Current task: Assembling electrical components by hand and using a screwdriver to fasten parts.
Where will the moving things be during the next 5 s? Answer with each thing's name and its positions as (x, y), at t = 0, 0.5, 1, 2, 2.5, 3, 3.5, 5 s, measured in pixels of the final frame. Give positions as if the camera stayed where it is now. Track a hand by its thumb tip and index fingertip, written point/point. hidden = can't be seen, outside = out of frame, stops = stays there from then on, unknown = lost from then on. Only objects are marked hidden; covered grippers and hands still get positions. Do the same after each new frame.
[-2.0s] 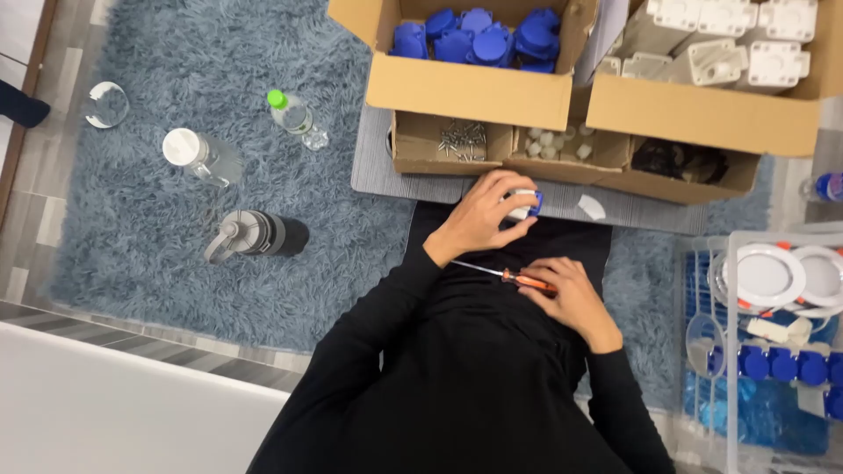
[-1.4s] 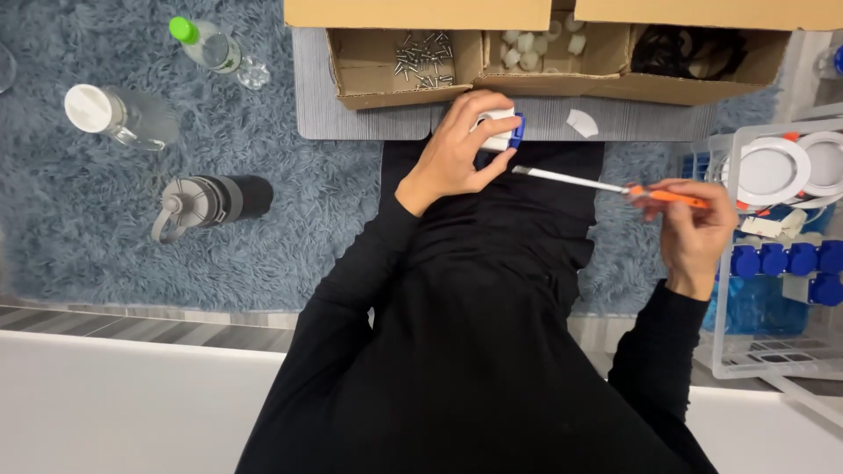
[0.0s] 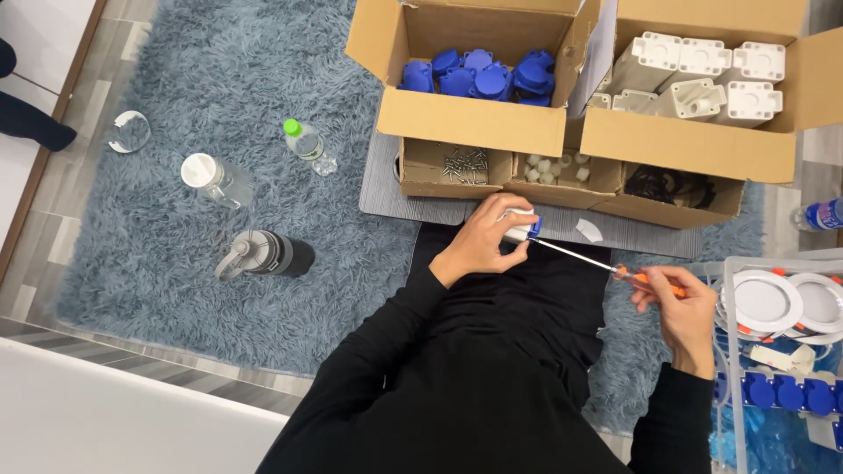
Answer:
right hand: (653, 274)/(647, 272) (651, 271)/(640, 274) (655, 270)/(639, 272) (644, 285)/(654, 263) (649, 284)/(663, 266) (649, 282)/(657, 269) (651, 276)/(656, 257) (657, 267)/(648, 263)

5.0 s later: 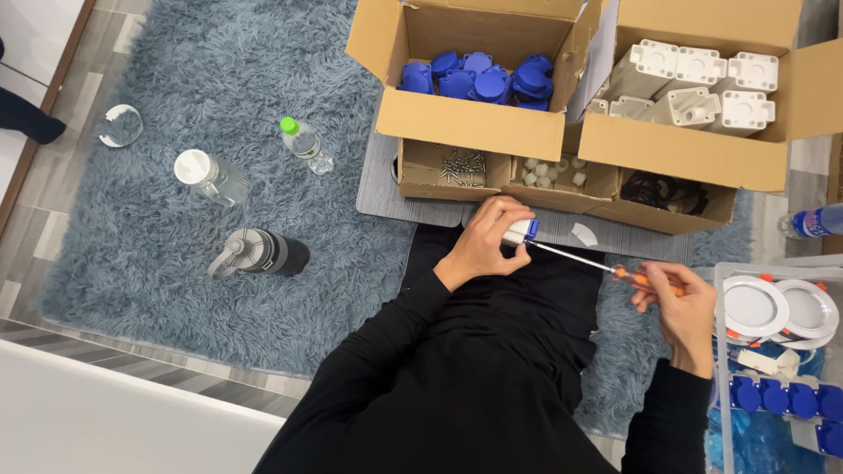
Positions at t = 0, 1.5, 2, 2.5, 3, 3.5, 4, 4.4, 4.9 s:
orange-handled screwdriver: (611, 270) (615, 268) (627, 272) (636, 272) (632, 263) (632, 273) (619, 274) stops
left hand: (520, 244)/(531, 213) (522, 244)/(531, 214) (530, 241)/(538, 216) (503, 203)/(503, 198) (527, 248)/(531, 213) (515, 252)/(532, 216) (512, 248)/(533, 229) (530, 250)/(532, 230) (526, 247)/(533, 233)
right hand: (653, 270)/(645, 266) (651, 284)/(656, 265) (664, 291)/(667, 278) (675, 290)/(678, 276) (670, 293)/(673, 272) (691, 290)/(688, 283) (677, 285)/(675, 279) (676, 284)/(673, 279) (654, 288)/(653, 278)

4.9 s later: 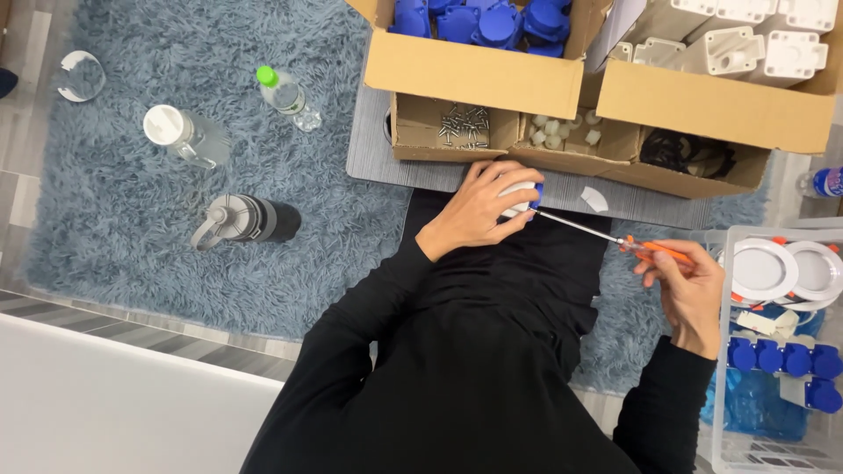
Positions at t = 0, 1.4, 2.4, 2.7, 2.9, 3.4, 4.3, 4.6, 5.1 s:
right hand: (658, 254)/(658, 243) (652, 261)/(665, 242) (660, 247)/(651, 241) (653, 266)/(669, 245) (668, 242)/(651, 243) (664, 246)/(650, 240) (646, 267)/(662, 246) (651, 262)/(656, 246) (661, 249)/(650, 240)

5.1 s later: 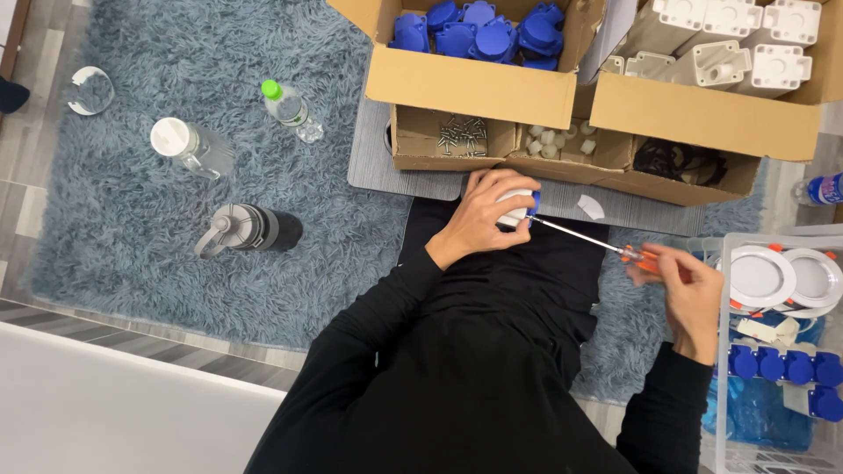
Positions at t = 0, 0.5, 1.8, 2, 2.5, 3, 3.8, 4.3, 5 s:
orange-handled screwdriver: (616, 249) (625, 250) (639, 243) (640, 245) (628, 252) (626, 248) (622, 253) stops
left hand: (523, 220)/(532, 205) (532, 216)/(545, 205) (528, 224)/(540, 180) (530, 223)/(542, 193) (537, 224)/(540, 211) stops
right hand: (660, 253)/(649, 244) (666, 263)/(663, 252) (693, 263)/(692, 255) (695, 264)/(694, 258) (686, 264)/(685, 258) (680, 253)/(670, 252) (668, 254)/(664, 247) (658, 260)/(653, 250) (647, 272)/(658, 253)

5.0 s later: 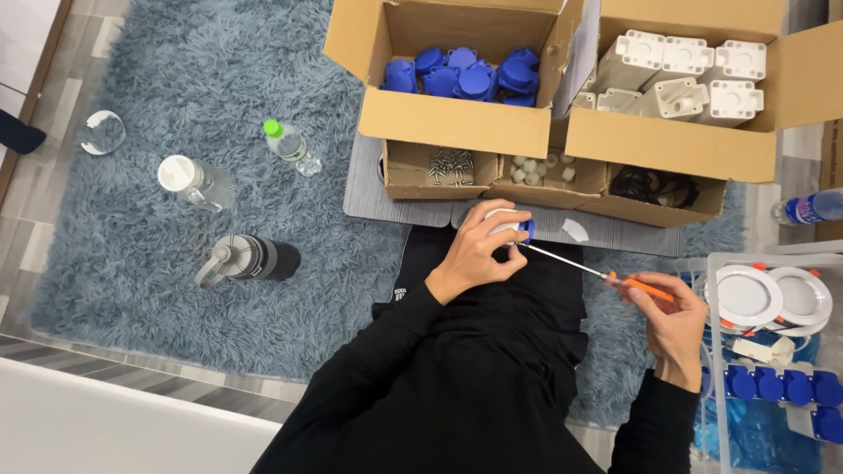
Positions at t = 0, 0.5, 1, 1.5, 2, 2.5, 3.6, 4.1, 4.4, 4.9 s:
orange-handled screwdriver: (602, 275) (603, 274) (605, 274) (605, 275) (606, 273) (608, 274) (616, 275) (627, 274) (625, 272) (623, 264)
left hand: (514, 246)/(522, 238) (513, 246)/(525, 238) (514, 247)/(527, 239) (514, 247)/(526, 239) (515, 248)/(527, 240) (514, 248)/(527, 240) (520, 248)/(527, 240) (516, 234)/(524, 227) (464, 180)/(459, 184) (520, 253)/(519, 206)
right hand: (632, 295)/(641, 276) (637, 292)/(646, 274) (640, 287)/(648, 267) (638, 289)/(645, 272) (639, 288)/(644, 274) (640, 288)/(641, 273) (646, 304)/(657, 290) (660, 302)/(673, 289) (662, 300)/(674, 289) (671, 286)/(678, 275)

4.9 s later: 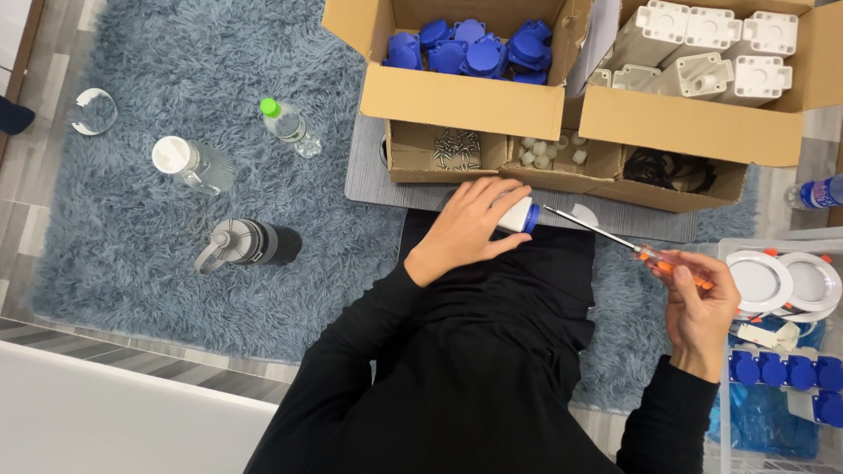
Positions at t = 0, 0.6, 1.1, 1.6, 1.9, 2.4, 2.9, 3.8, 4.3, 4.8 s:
orange-handled screwdriver: (631, 246) (623, 250) (615, 257) (615, 253) (614, 253) (611, 252) (605, 252) (602, 247) (601, 254) (607, 257)
left hand: (526, 235)/(525, 186) (513, 239)/(528, 214) (523, 233)/(530, 214) (523, 229)/(531, 212) (522, 231)/(530, 214) (515, 232)/(530, 220) stops
right hand: (680, 269)/(688, 257) (675, 265)/(677, 258) (666, 269)/(670, 264) (666, 263)/(672, 257) (666, 260)/(662, 253) (644, 278)/(656, 265) (639, 276)/(656, 254) (637, 253)/(637, 245) (635, 265)/(638, 254) (642, 261)/(635, 256)

